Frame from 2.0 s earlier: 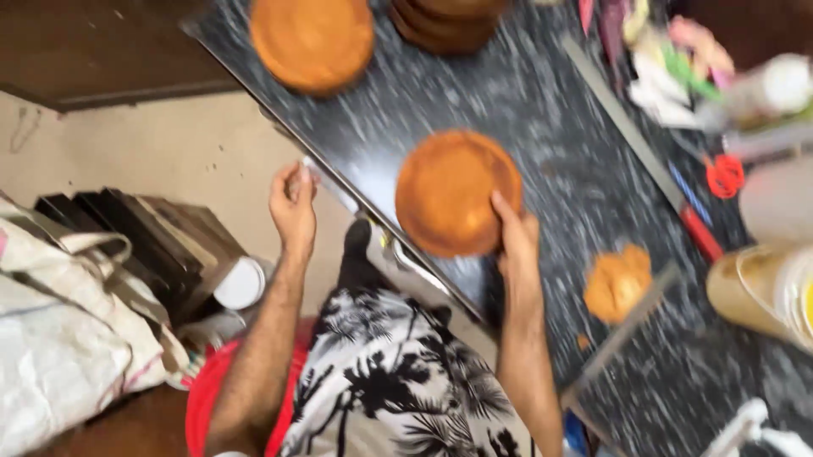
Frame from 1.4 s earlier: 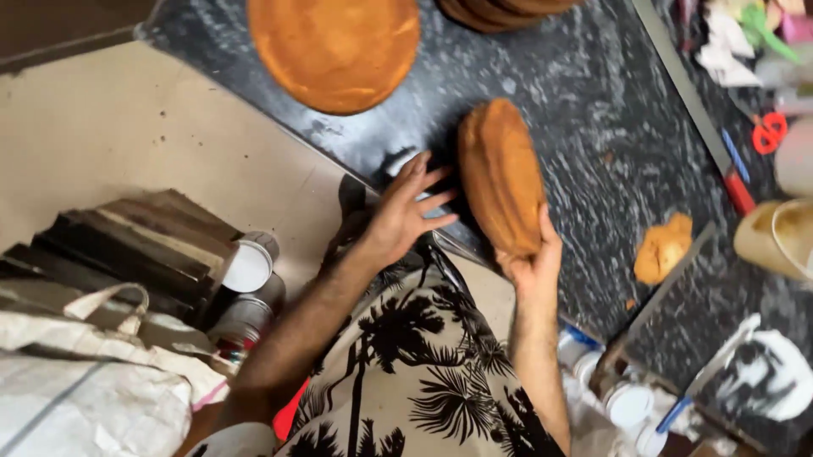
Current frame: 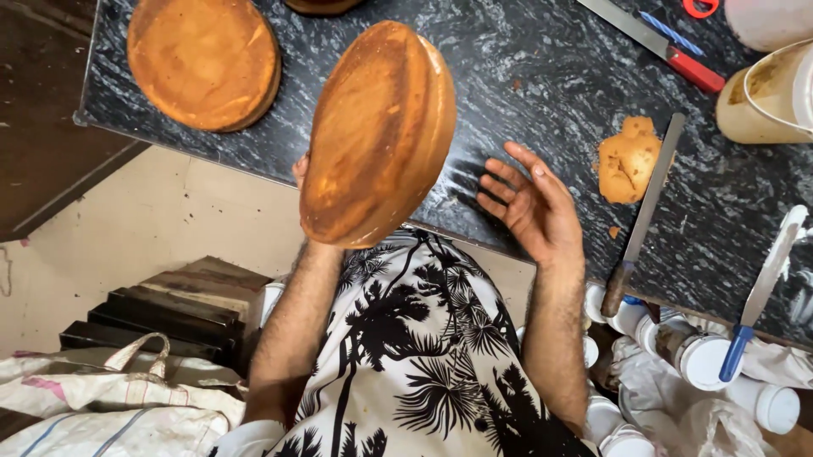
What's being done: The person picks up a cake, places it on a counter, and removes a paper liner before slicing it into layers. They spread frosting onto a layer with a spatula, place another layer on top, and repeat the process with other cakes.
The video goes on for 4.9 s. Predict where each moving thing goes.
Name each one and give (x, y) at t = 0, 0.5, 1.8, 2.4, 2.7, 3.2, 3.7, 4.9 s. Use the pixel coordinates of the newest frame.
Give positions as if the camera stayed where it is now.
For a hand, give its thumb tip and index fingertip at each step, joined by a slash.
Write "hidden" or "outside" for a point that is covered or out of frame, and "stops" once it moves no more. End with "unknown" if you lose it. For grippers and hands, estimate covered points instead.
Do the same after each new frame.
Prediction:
round golden-brown sponge cake: (377, 135) (388, 165) (433, 132) (424, 132) (426, 130) (424, 118) (429, 113) (422, 115)
left hand: (313, 159)/(347, 128) (331, 169)/(363, 130) (394, 146)/(380, 117) (384, 162)/(370, 127) (385, 165)/(369, 131) (394, 153)/(369, 113) (395, 150)/(378, 114) (380, 151)/(362, 106)
right hand: (538, 169)/(509, 146) (499, 216)/(479, 149) (437, 149)/(479, 115) (437, 140)/(475, 108) (439, 135)/(481, 107) (432, 134)/(482, 108) (424, 134)/(476, 100) (431, 143)/(481, 112)

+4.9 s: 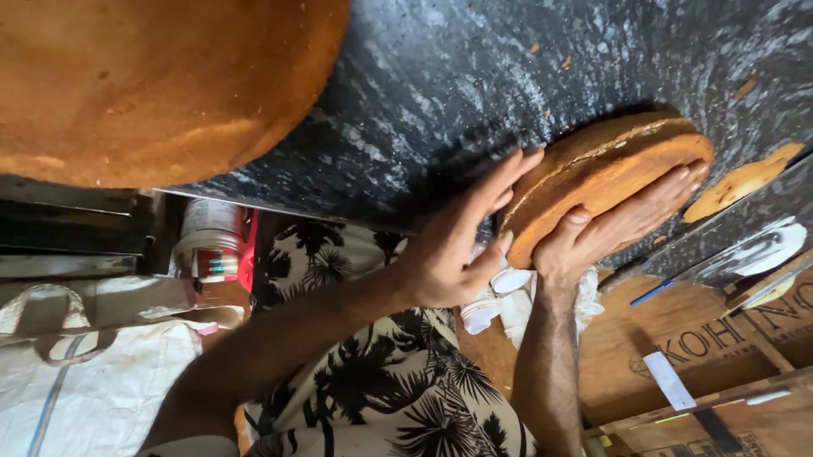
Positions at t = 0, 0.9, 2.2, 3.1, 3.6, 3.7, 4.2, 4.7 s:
round golden-brown sponge cake: (602, 182) (609, 185) (601, 194) (602, 180) (585, 249) (596, 253) (689, 275) (735, 275)
left hand: (509, 232)/(511, 152) (534, 258)/(527, 161) (524, 257)/(506, 158) (481, 269)/(457, 192) (508, 295)/(469, 246) (518, 299)/(477, 245) (633, 310)/(608, 235) (673, 311)/(674, 237)
right hand: (581, 213)/(677, 175) (566, 213)/(676, 165) (574, 216)/(677, 171) (600, 192)/(682, 155) (545, 291)/(621, 228) (522, 296)/(576, 258) (635, 324)/(722, 293) (655, 324)/(746, 299)

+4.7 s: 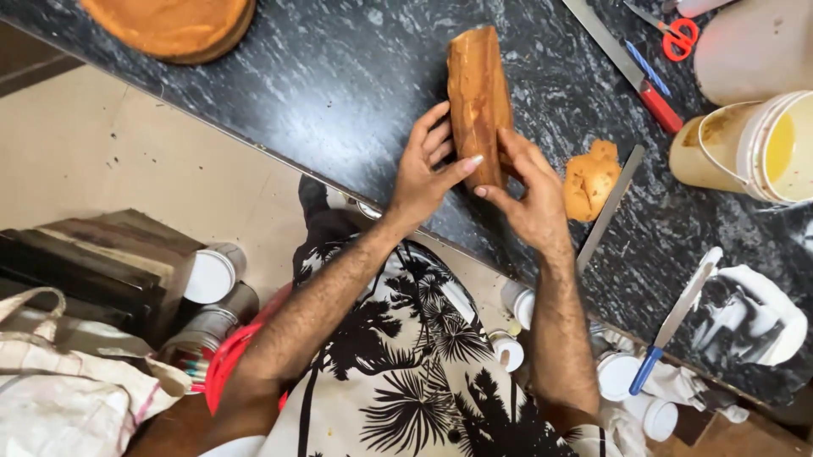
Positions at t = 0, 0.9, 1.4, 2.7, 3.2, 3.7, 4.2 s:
round golden-brown sponge cake: (479, 108) (524, 112) (528, 111) (438, 117) (450, 122) (427, 106) (433, 104)
left hand: (473, 162)/(444, 105) (487, 154)/(480, 101) (462, 150)/(450, 98) (387, 107)/(382, 76) (416, 105)/(397, 66) (374, 132)/(343, 109) (379, 136)/(362, 115)
right hand: (477, 190)/(501, 128) (560, 152)/(563, 125) (584, 137)/(582, 114) (473, 177)/(488, 163) (494, 170)/(504, 169) (501, 122)/(512, 112) (502, 116)/(509, 106)

